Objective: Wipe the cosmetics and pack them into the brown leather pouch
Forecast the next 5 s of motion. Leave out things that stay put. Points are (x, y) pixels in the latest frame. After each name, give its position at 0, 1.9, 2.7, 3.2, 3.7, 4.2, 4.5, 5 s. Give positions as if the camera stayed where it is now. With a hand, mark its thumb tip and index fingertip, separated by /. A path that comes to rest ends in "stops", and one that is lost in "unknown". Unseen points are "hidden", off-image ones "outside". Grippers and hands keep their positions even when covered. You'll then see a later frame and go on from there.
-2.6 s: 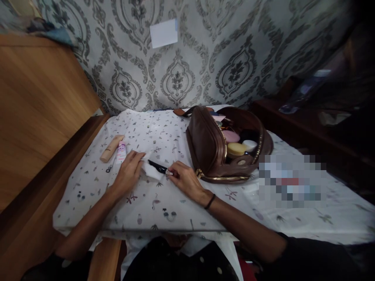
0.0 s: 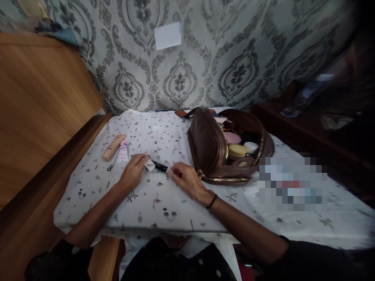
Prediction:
slim black cosmetic tube: (161, 167) (158, 159) (163, 153) (173, 170) (267, 164) (316, 107) (276, 117) (234, 127)
white tissue: (149, 165) (147, 167) (164, 156) (157, 182) (192, 166) (225, 157) (230, 156) (224, 158)
left hand: (141, 164)/(152, 157) (141, 154)/(139, 159) (163, 159)/(164, 158) (163, 176)/(161, 173) (198, 165)/(191, 173) (214, 155)/(239, 145) (213, 154)/(245, 143) (215, 153)/(229, 148)
right hand: (169, 172)/(171, 175) (169, 166)/(167, 161) (159, 177)/(164, 176) (178, 167)/(179, 154) (298, 165)/(286, 152) (339, 102)/(324, 94) unknown

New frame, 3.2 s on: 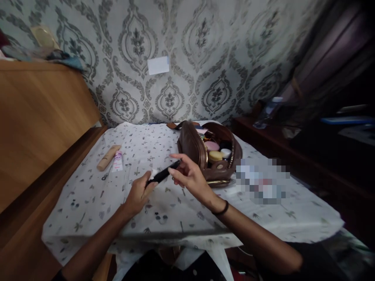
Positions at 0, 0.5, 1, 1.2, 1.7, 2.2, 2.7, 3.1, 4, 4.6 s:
slim black cosmetic tube: (163, 174) (226, 161) (255, 123) (236, 129) (211, 137) hidden hidden hidden hidden hidden
white tissue: (150, 186) (179, 169) (205, 161) (208, 160) (204, 162) (203, 163) (203, 180) (197, 188) (156, 177) (137, 173)
pink and white cream tube: (117, 162) (117, 162) (117, 162) (117, 162) (117, 162) (117, 162) (117, 162) (117, 162) (121, 153) (148, 173)
left hand: (156, 179)/(154, 178) (183, 167)/(178, 175) (197, 159)/(215, 151) (196, 159)/(218, 149) (197, 158)/(208, 154) (195, 162)/(209, 153) (197, 177)/(208, 173) (191, 183)/(201, 182) (122, 158)/(120, 154) (143, 176)/(144, 170)
right hand: (167, 170)/(168, 160) (242, 161)/(238, 153) (266, 120)/(259, 114) unknown

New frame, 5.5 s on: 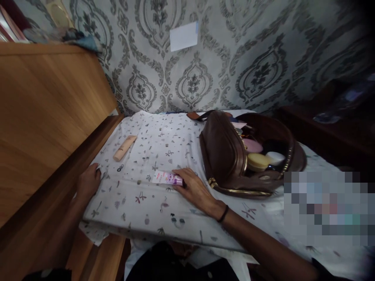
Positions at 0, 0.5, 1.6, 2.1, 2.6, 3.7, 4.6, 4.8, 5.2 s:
white tissue: (166, 173) (174, 177) (151, 178) (174, 174) (155, 173) (151, 179) (147, 176) (150, 177) (168, 174)
pink and white cream tube: (168, 179) (182, 180) (173, 178) (172, 178) (171, 177) (168, 179) (166, 181) (168, 183) (174, 185)
left hand: (99, 170)/(101, 169) (166, 171)/(175, 166) (145, 174)/(151, 168) (170, 175)/(171, 172) (152, 174)/(147, 178) (150, 180)/(150, 181) (151, 178)/(145, 182) (151, 177)/(145, 180) (168, 176)/(168, 172)
right hand: (175, 184)/(170, 174) (177, 185)/(180, 179) (176, 182)/(175, 175) (174, 183)/(180, 176) (174, 181)/(177, 174) (175, 179)/(176, 174) (175, 181)/(174, 171) (175, 181)/(177, 175) (176, 185)/(176, 177)

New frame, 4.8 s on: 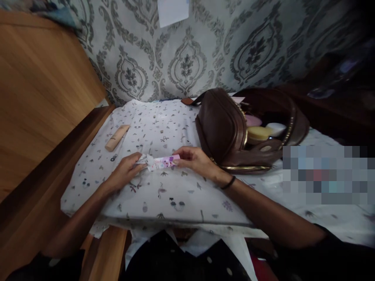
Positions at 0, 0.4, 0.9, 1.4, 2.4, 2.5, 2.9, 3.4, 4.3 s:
white tissue: (145, 162) (165, 155) (144, 164) (160, 167) (170, 149) (170, 149) (155, 168) (165, 164) (168, 151)
pink and white cream tube: (165, 162) (170, 162) (163, 162) (175, 167) (173, 174) (173, 173) (170, 166) (176, 157) (187, 150)
left hand: (147, 161)/(141, 165) (164, 157)/(165, 154) (148, 165)/(149, 166) (167, 168)/(167, 166) (173, 149)/(166, 156) (174, 148)/(167, 155) (165, 143)/(162, 150) (167, 151)/(168, 150) (169, 147)/(170, 141)
right hand: (173, 162)/(174, 157) (174, 166)/(173, 158) (173, 165)/(174, 156) (174, 156)/(173, 148) (169, 171)/(175, 172) (169, 172)/(177, 173) (168, 170)/(172, 167) (176, 152)/(176, 152) (186, 142)/(179, 155)

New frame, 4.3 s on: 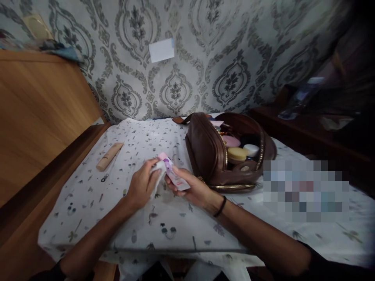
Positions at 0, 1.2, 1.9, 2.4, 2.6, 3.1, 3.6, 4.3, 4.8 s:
white tissue: (158, 173) (176, 179) (165, 186) (168, 188) (193, 196) (230, 195) (236, 188) (235, 188) (238, 186)
pink and white cream tube: (174, 173) (177, 188) (175, 178) (187, 174) (236, 170) (321, 134) (280, 142) (253, 152) (245, 158)
left hand: (158, 169)/(159, 163) (176, 181)/(177, 175) (171, 181)/(169, 185) (181, 186)/(176, 190) (206, 189)/(203, 191) (234, 194)/(240, 174) (235, 190)/(246, 175) (231, 194)/(246, 173) (232, 193)/(247, 170)
right hand: (172, 166)/(168, 177) (170, 160)/(167, 171) (177, 155)/(168, 164) (187, 166)/(181, 157) (248, 157)/(242, 140) (373, 118)/outside (293, 140)/(300, 122) (262, 149)/(257, 146) (252, 156)/(248, 159)

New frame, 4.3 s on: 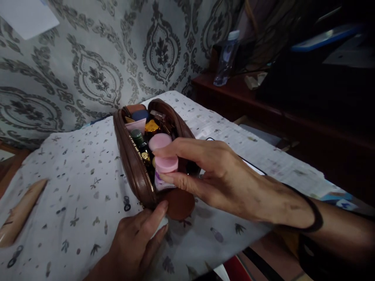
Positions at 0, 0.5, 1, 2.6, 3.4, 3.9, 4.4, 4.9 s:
white tissue: (159, 226) (160, 224) hidden (5, 220) outside (56, 280) (9, 273) (51, 240)
pink and white cream tube: (166, 170) (161, 179) (168, 177) (168, 170) stops
beige cosmetic tube: (21, 212) (21, 212) (21, 212) (30, 202) (46, 219) (96, 223) (81, 232) (101, 211)
left hand: (162, 226)/(167, 198) (162, 226)/(165, 198) (150, 222)/(163, 195) (8, 214)/(14, 211) (8, 253)/(25, 233) (65, 271)/(76, 236) (13, 235)/(29, 220) (45, 219)/(62, 204)
right hand: (165, 174)/(160, 168) (160, 182)/(157, 189) (169, 183)/(160, 182) outside (49, 270)/(55, 234) (79, 231)/(85, 220) (86, 264)/(65, 236) (99, 236)/(90, 204)

